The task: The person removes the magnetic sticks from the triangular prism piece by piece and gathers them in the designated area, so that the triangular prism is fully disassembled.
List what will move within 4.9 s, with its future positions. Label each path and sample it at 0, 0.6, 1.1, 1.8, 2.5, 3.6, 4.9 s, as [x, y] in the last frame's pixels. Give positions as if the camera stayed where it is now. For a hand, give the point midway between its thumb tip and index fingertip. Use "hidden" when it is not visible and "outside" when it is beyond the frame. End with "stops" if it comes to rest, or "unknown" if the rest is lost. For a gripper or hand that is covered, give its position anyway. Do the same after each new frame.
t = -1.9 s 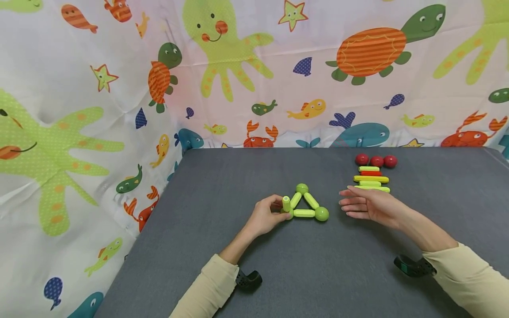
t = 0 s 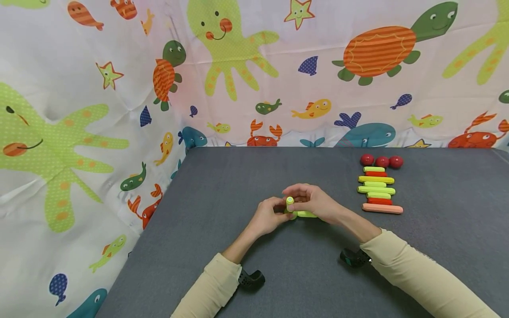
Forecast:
short lime green magnetic stick: [290, 204] [292, 195] [306, 188] [345, 193] [376, 203] [386, 214] [387, 214]
right hand: [288, 199] [291, 186] [307, 180] [349, 184] [383, 198] [395, 211] [371, 211]

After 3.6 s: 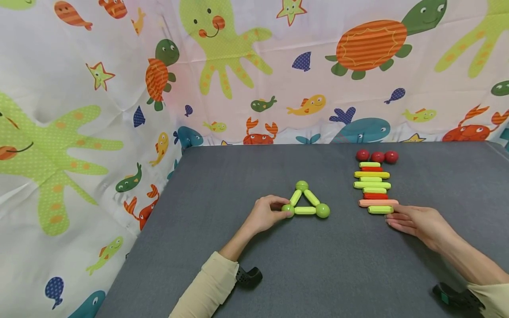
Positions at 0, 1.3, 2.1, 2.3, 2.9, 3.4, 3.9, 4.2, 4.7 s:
right hand: [391, 206] [367, 207] [327, 189] [321, 189] [312, 187] [303, 185] [303, 184] [303, 184] [307, 179]

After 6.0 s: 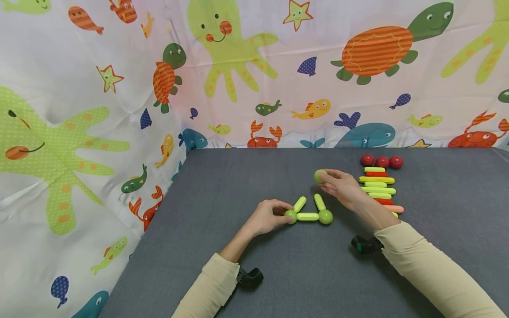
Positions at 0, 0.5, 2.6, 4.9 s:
green magnetic ball: [321, 176] [350, 167] [413, 163] [412, 161]
right hand: [323, 171] [350, 162] [413, 159] [406, 154]

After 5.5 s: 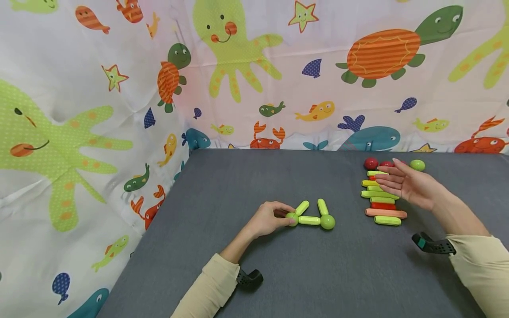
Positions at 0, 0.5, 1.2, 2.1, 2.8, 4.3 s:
short lime green magnetic stick: [323, 208] [323, 208] [322, 206] [324, 203] [337, 199] [389, 216]
right hand: [387, 165] [348, 184] [324, 202] [321, 203] [338, 192] [395, 210]

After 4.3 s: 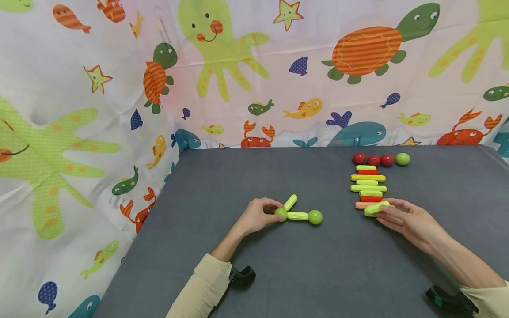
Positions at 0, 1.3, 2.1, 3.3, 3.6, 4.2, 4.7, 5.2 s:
short lime green magnetic stick: [376, 208] [380, 219] stops
right hand: [382, 203] [391, 219] [380, 222] [326, 207] [320, 208] [315, 202] stops

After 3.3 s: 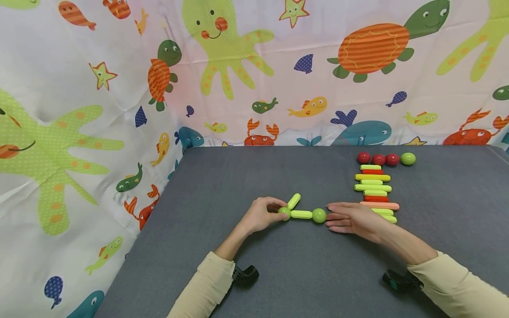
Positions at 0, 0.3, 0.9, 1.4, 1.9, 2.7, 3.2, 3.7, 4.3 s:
green magnetic ball: [319, 216] [320, 214] [322, 209] [320, 210] [322, 213] [328, 208] [338, 200] [358, 183] [386, 171]
right hand: [330, 206] [324, 207] [318, 202] [319, 203] [321, 205] [329, 202] [340, 194] [362, 179] [390, 167]

